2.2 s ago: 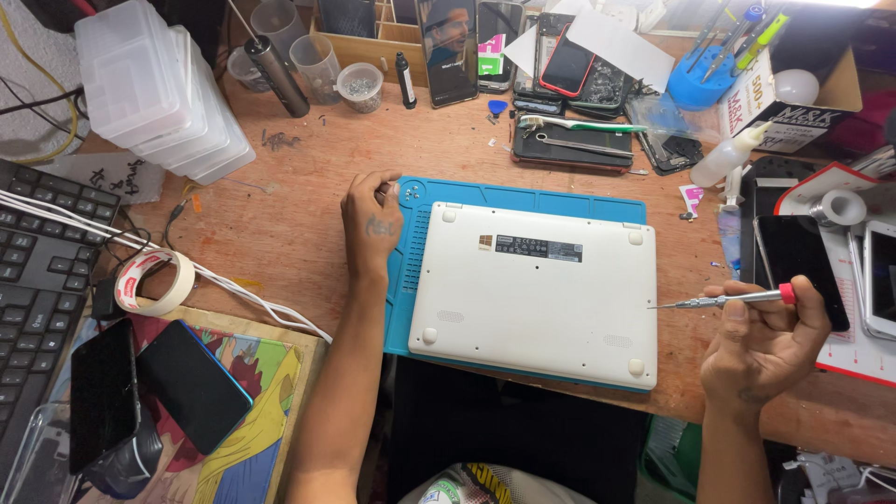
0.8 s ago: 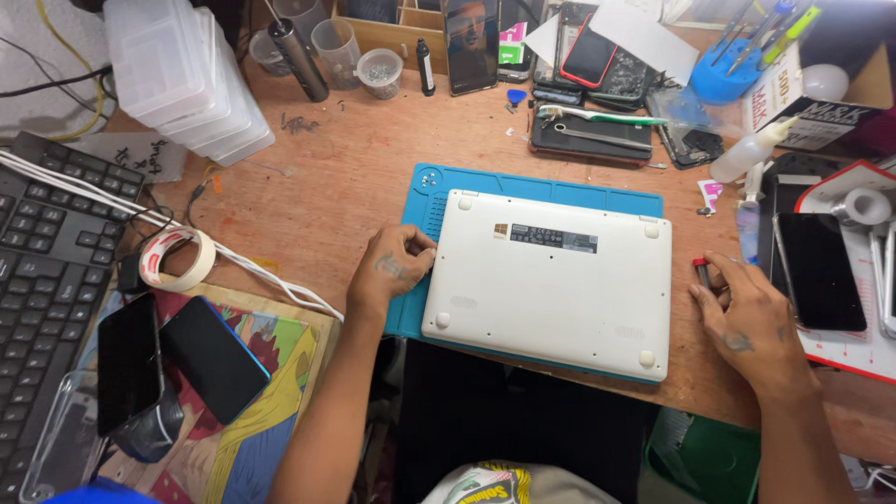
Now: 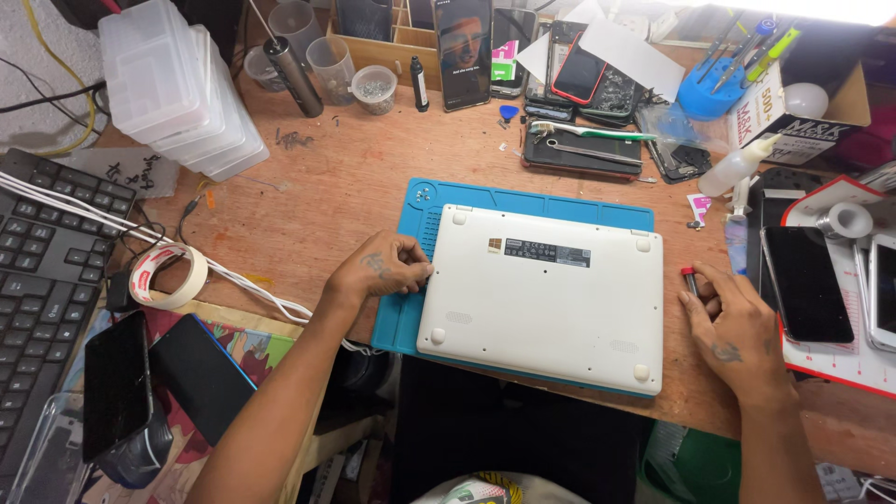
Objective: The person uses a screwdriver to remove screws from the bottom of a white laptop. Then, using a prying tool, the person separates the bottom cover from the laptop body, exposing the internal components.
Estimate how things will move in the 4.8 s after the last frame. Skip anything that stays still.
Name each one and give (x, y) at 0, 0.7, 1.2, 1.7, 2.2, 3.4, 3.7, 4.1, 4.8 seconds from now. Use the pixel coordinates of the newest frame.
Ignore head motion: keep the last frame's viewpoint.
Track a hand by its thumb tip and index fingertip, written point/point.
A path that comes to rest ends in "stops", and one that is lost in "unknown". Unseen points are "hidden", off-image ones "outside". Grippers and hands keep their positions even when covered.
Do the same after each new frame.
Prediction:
black and orange prying tool: hidden hidden hidden hidden hidden (628, 386) (630, 365) (650, 379) (743, 320)
left hand: (430, 268)/(424, 272) (430, 267)/(422, 276) (431, 261)/(425, 271) (429, 262)/(421, 274) (430, 256)/(425, 268) (555, 361)/(545, 344) (614, 388)/(593, 406) (656, 400)/(634, 404) (558, 366)/(561, 327)
right hand: (684, 295)/(698, 266) (675, 277)/(689, 249) (674, 282)/(686, 251) (681, 271)/(711, 238) (830, 8)/outside (684, 345)/(699, 336) (663, 330)/(664, 315) (635, 370)/(658, 329) (696, 308)/(700, 302)

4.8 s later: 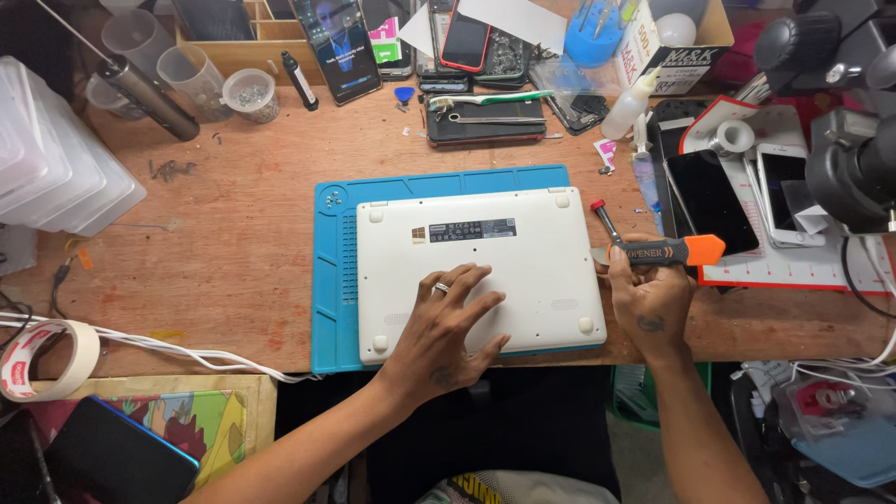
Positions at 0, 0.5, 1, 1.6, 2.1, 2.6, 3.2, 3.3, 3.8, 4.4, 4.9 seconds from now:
black and orange prying tool: (658, 252) (650, 250) (661, 261) (664, 262) (653, 269) (652, 269) (640, 287) (642, 302) (643, 317) (654, 324) (652, 328)
left hand: (503, 340)/(497, 300) (496, 345)/(492, 304) (497, 344)/(493, 303) (497, 345)/(491, 306) (497, 346)/(491, 308) (499, 351)/(493, 308) (501, 355)/(493, 308) (499, 354)/(493, 307) (498, 354)/(493, 307) (500, 352)/(494, 307) (505, 360)/(493, 306)
right hand: (616, 251)/(618, 244) (611, 256)/(619, 251) (616, 246)/(619, 246) (663, 253)/(681, 247) (658, 275)/(660, 256) (656, 273)/(658, 260) (641, 295)/(647, 276) (639, 307)/(644, 286) (640, 327)/(642, 303) (658, 331)/(654, 311) (653, 340)/(655, 310)

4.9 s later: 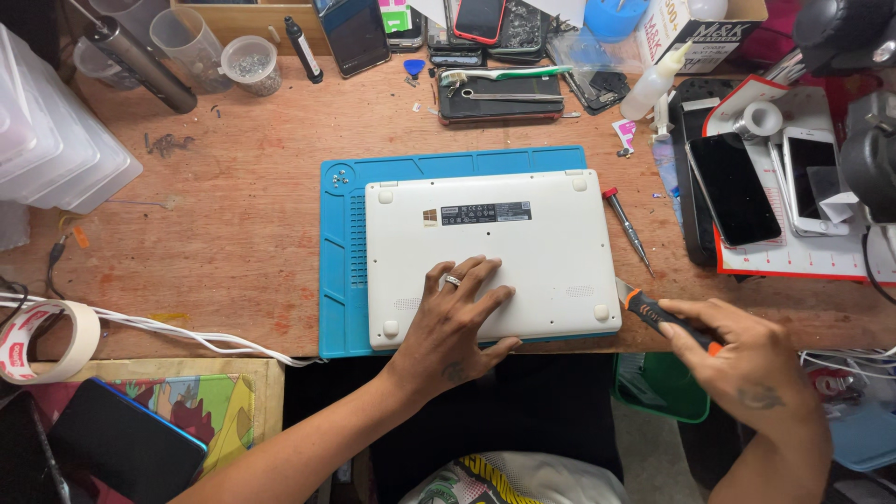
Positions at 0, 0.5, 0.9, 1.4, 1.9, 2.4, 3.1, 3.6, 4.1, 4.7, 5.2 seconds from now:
black and orange prying tool: (668, 321) (697, 309) (587, 362) (576, 369) (572, 375) (570, 376) (540, 366) (504, 372) (505, 346) (491, 368) (474, 399)
left hand: (516, 351)/(505, 296) (518, 352)/(507, 300) (513, 352)/(509, 307) (493, 355)/(504, 300) (491, 349)/(503, 304) (489, 351)/(514, 311) (335, 228)/(343, 209) (353, 329)/(358, 303) stops
right hand: (669, 333)/(670, 303) (700, 321)/(706, 298) (588, 374)/(597, 350) (561, 379)/(556, 351) (551, 383)/(550, 368) (543, 377)/(546, 361) (508, 369)/(510, 351) (473, 376)/(469, 358) (478, 360)/(470, 342) (468, 372)/(456, 355) (465, 394)/(451, 380)

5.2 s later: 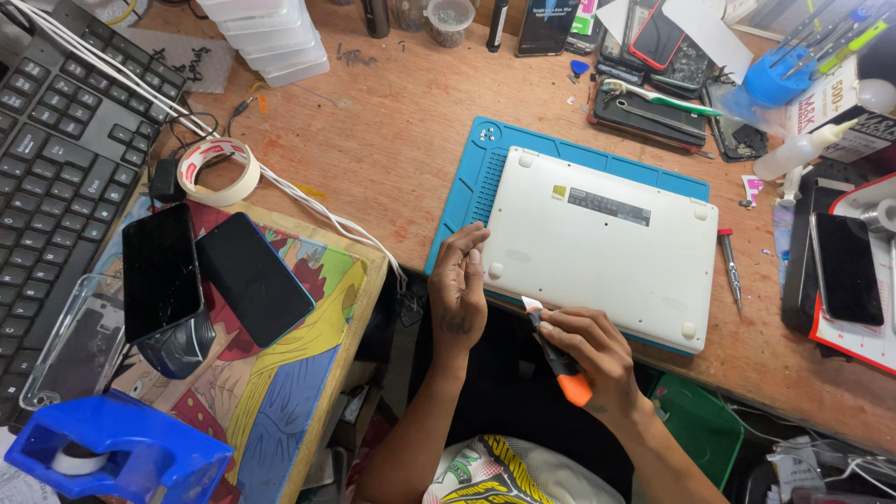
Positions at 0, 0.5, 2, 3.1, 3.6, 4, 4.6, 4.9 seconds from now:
black and orange prying tool: (556, 353) (554, 351) (572, 284) (485, 248) (454, 219) (437, 205) (519, 162) (512, 168)
left hand: (473, 252)/(489, 232) (472, 278)/(480, 254) (484, 289)/(470, 245) (483, 286)/(458, 239) (487, 286)/(454, 240) (493, 284)/(446, 242) (493, 286)/(467, 249) (495, 287)/(469, 252)
right hand: (545, 348)/(543, 327) (540, 343)/(538, 325) (536, 292)/(541, 272) (466, 276)/(480, 248) (438, 243)/(461, 221) (424, 230)/(451, 219) (488, 183)/(505, 177) (481, 195)/(499, 182)

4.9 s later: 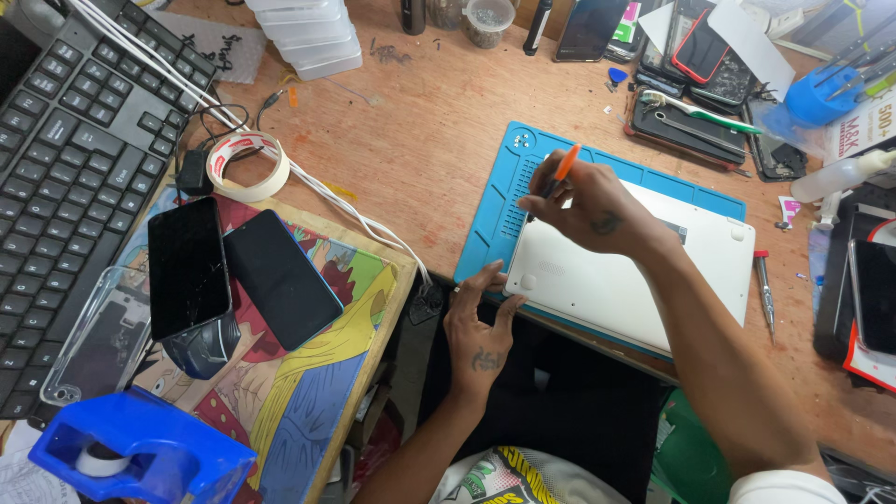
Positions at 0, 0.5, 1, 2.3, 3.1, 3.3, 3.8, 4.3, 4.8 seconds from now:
black and orange prying tool: (554, 182) (483, 187) (499, 167) (626, 133) (712, 105) (826, 153) (826, 287) (816, 298) (792, 292)
white laptop bottom cover: (633, 260) (633, 260) (633, 260) (652, 253) (639, 253) (641, 253) (652, 255) (641, 263) (634, 264)
left hand: (527, 300)/(503, 264) (526, 302)/(504, 263) (525, 297)/(506, 265) (530, 296)/(510, 270) (523, 277)/(509, 262) (524, 280)/(505, 258) (529, 273)/(517, 252) (529, 264)/(518, 252) (535, 267)/(526, 250)
right hand: (522, 208)/(538, 194) (477, 216)/(487, 180) (491, 206)/(515, 185) (594, 158)/(600, 136) (668, 122)/(687, 98) (775, 158)/(802, 155) (796, 281)/(796, 282) (773, 302)/(778, 282) (762, 305)/(754, 283)

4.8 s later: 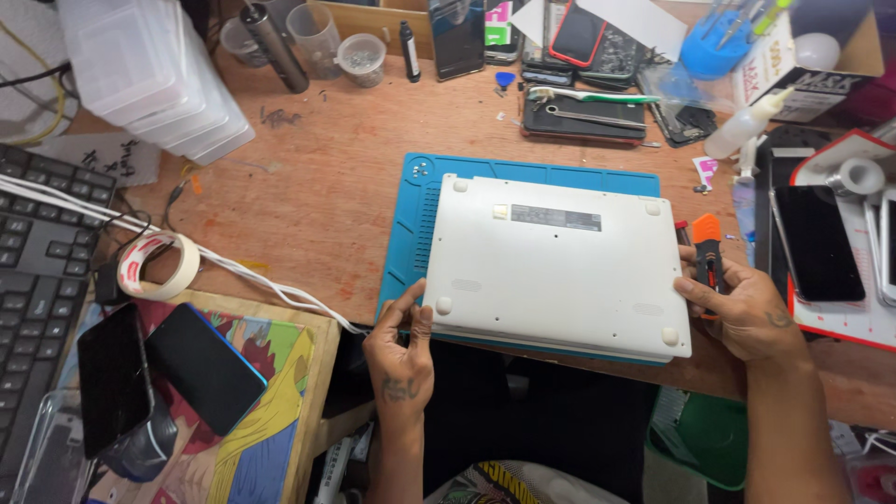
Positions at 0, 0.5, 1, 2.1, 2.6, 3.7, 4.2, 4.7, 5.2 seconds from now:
black and orange prying tool: (708, 260) (704, 263) (761, 248) (279, 303) (272, 314) (269, 275) (281, 274) (250, 278) (240, 274)
white laptop bottom cover: (554, 263) (556, 252) (570, 246) (261, 197) (282, 205) (295, 183) stops
left hand: (432, 302)/(427, 283) (432, 304)/(425, 280) (410, 284)/(408, 262) (235, 311)/(271, 280) (219, 308)/(258, 273) (224, 323)/(210, 293) (208, 338)/(201, 300) (201, 355)/(205, 317) (202, 354)/(212, 315)
right hand: (680, 280)/(675, 257) (675, 282)/(679, 261) (722, 274)/(723, 237) (300, 313)/(281, 288) (295, 316)/(288, 300) (305, 294)/(292, 277) (313, 288)/(302, 275) (257, 299)/(270, 284) (240, 305)/(238, 277)

